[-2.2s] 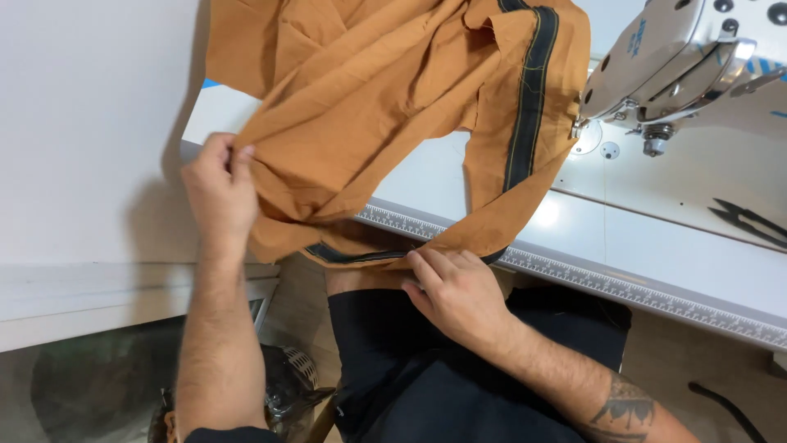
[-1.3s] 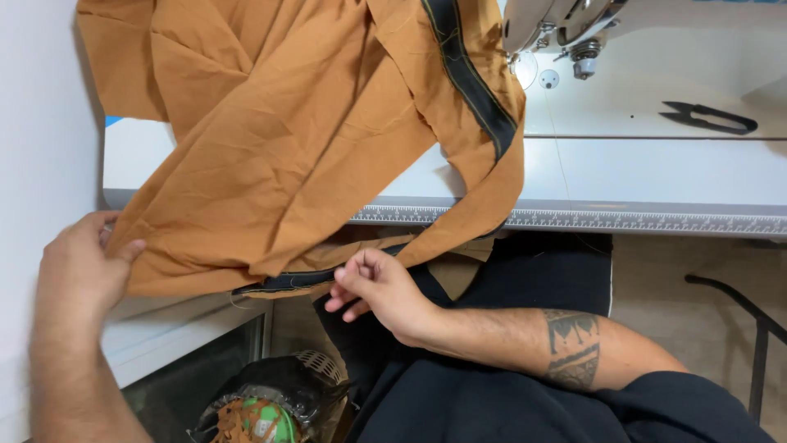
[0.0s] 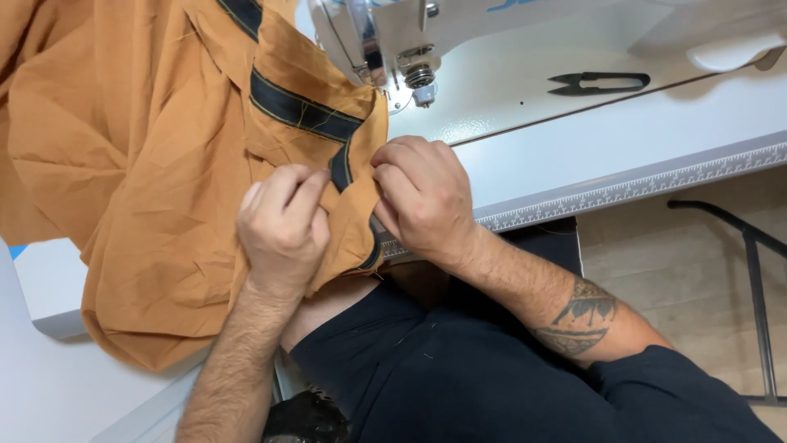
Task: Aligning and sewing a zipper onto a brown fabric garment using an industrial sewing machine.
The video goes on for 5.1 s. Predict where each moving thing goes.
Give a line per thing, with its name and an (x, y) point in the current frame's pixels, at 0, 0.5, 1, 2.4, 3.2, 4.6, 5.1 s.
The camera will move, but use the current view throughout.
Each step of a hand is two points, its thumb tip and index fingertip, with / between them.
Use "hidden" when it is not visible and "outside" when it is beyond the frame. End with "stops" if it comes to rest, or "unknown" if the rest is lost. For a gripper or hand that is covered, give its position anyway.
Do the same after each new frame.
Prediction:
brown fabric garment with black zipper: (209, 160) (194, 153) (185, 175) (224, 172) (207, 176) (208, 183) (214, 184)
left hand: (304, 189)/(326, 174) (239, 128)/(264, 111) (240, 114)/(253, 114) (197, 16)/(194, 51) (310, 241)/(310, 209) (409, 267)/(376, 248) (249, 75)/(235, 80)
right hand: (375, 172)/(377, 178) (356, 177)/(340, 157) (400, 181)/(379, 173) (376, 159)/(370, 153) (392, 141)/(394, 154) (372, 170)/(380, 167) (394, 168)/(384, 164)

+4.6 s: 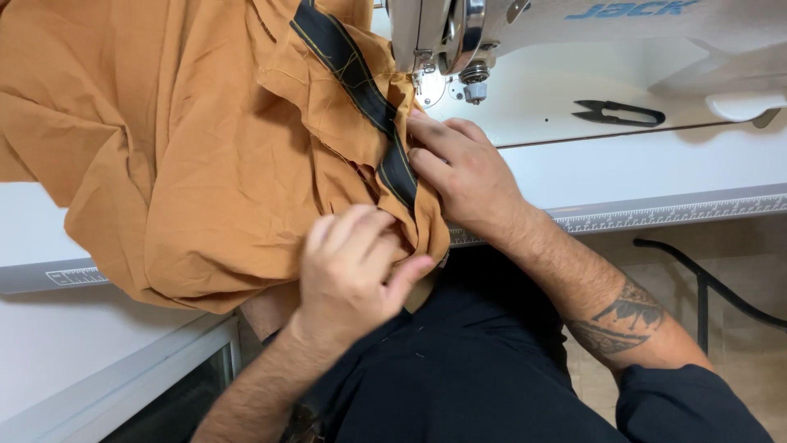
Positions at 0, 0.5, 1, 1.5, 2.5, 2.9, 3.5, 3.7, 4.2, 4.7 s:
brown fabric garment with black zipper: (234, 141) (235, 145) (251, 141) (248, 148) (263, 149) stops
left hand: (428, 260)/(394, 237) (287, 38)/(275, 40) (308, 62)/outside (317, 68)/(266, 4) (324, 116)/(326, 85) (426, 106)/(393, 120) (403, 91)/(391, 104) (403, 96)/(393, 102) (392, 133)/(388, 82) (395, 132)/(419, 94)
right hand: (408, 156)/(412, 155) (423, 159)/(414, 153) (427, 142)/(432, 148) (409, 167)/(420, 153) (418, 143)/(423, 136) (432, 147)/(418, 134) (428, 147)/(417, 135) (422, 149)/(410, 136) (416, 153)/(409, 151) (410, 162)/(413, 160)

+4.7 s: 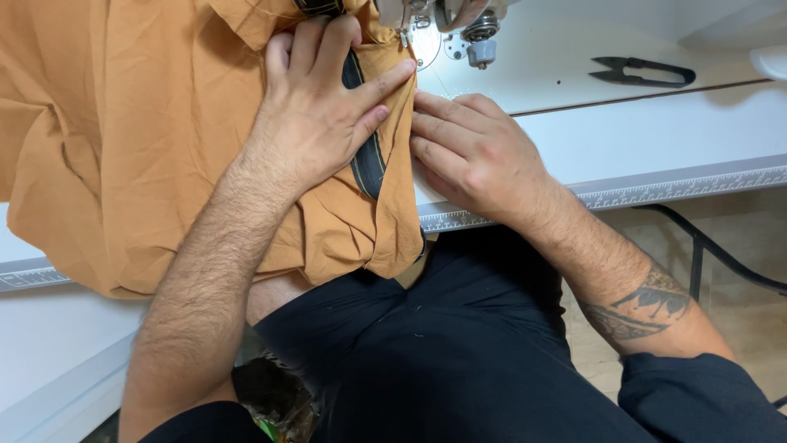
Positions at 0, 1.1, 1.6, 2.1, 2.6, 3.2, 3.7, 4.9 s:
brown fabric garment with black zipper: (221, 135) (197, 134) (198, 128) (204, 111) (211, 99) (223, 109) (237, 110) (224, 109)
left hand: (385, 104)/(413, 57) (383, 112)/(398, 66) (385, 130)/(408, 75) (385, 128)/(393, 62) (324, 68)/outside outside (268, 3)/outside (381, 75)/(402, 62)
right hand: (404, 142)/(408, 140) (418, 137)/(410, 92) (421, 140)/(414, 94) (416, 115)/(403, 105) (405, 105)/(406, 114) (389, 113)/(386, 118) (407, 122)/(403, 133) (441, 83)/(414, 63)

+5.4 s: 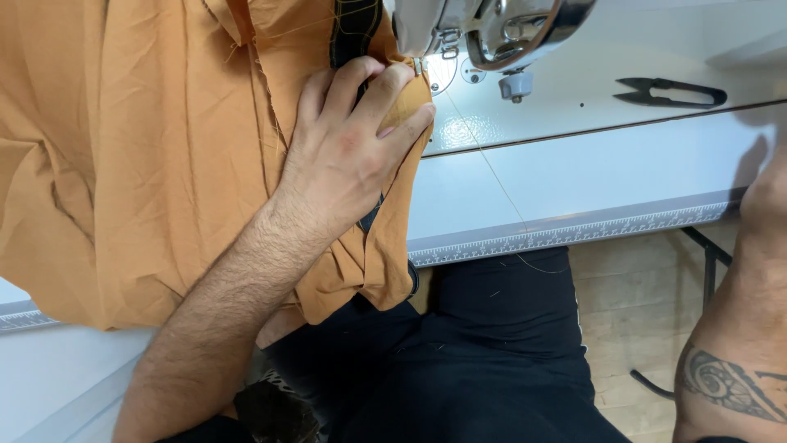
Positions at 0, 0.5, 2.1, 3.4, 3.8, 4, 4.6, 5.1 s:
brown fabric garment with black zipper: (221, 154) (220, 153) (215, 162) (217, 160) (218, 161) (214, 162) (200, 164) (136, 193)
left hand: (396, 103)/(423, 108) (403, 106)/(426, 104) (408, 105)/(421, 99) (396, 104)/(425, 92) (408, 112)/(426, 102) (403, 103)/(425, 96) (314, 249)/(285, 220) (283, 310)/(277, 285)

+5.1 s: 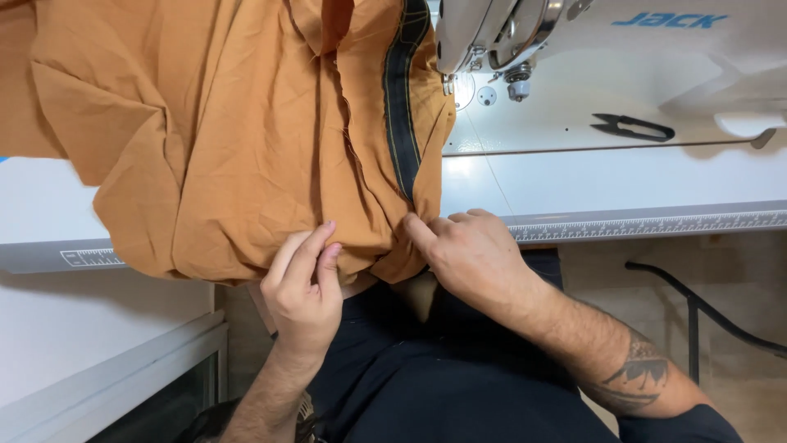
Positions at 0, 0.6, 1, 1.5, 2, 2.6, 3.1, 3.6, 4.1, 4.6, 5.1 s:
brown fabric garment with black zipper: (252, 135) (262, 143) (260, 152) (258, 153) (266, 174) (272, 220) (288, 190) (293, 183) (295, 178) (299, 169) (296, 170)
left hand: (335, 239)/(333, 220) (393, 254)/(390, 232) (433, 261)/(434, 235) (385, 253)/(383, 181) (352, 392)/(375, 323) outside (401, 391)/(416, 349) (428, 233)/(422, 221) (409, 220)/(427, 211) (378, 174)/(368, 140) (337, 140)/(334, 111)
right hand: (433, 234)/(413, 214) (492, 232)/(485, 224) (485, 239)/(492, 236) (410, 278)/(433, 256) (403, 308)/(408, 300) (381, 308)/(392, 306) (416, 327)/(404, 320) (455, 282)/(477, 249) (469, 290)/(463, 268) (455, 233)/(456, 219) (470, 205)/(469, 209)

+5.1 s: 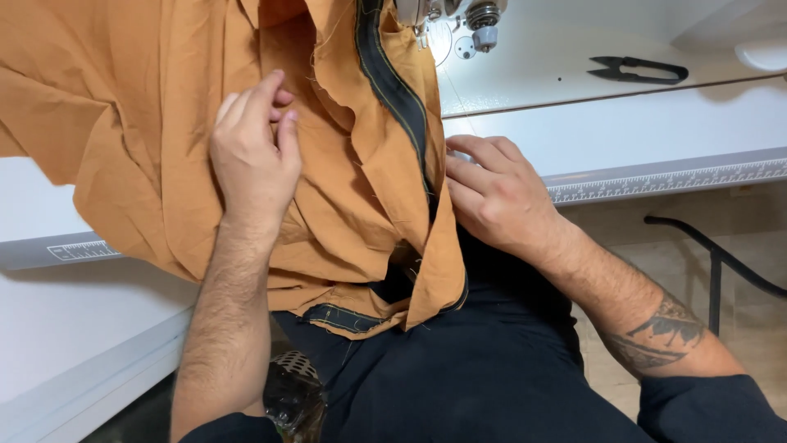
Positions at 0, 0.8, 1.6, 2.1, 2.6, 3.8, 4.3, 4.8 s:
brown fabric garment with black zipper: (246, 148) (246, 141) (268, 135) (266, 134) (261, 145) (285, 121) (290, 115) (268, 122)
left hand: (295, 110)/(285, 76) (322, 47)/(327, 23) (409, 221)/(358, 122) (321, 112)/(340, 79) (380, 79)/(379, 18) outside (293, 49)/(298, 48) (382, 243)/(362, 169)
right hand: (443, 173)/(443, 176) (430, 121)/(435, 121) (422, 130)/(421, 131) (426, 131)/(424, 130) (418, 131)/(415, 134) (419, 129)/(411, 127) (424, 136)/(415, 126) (430, 145)/(424, 125)

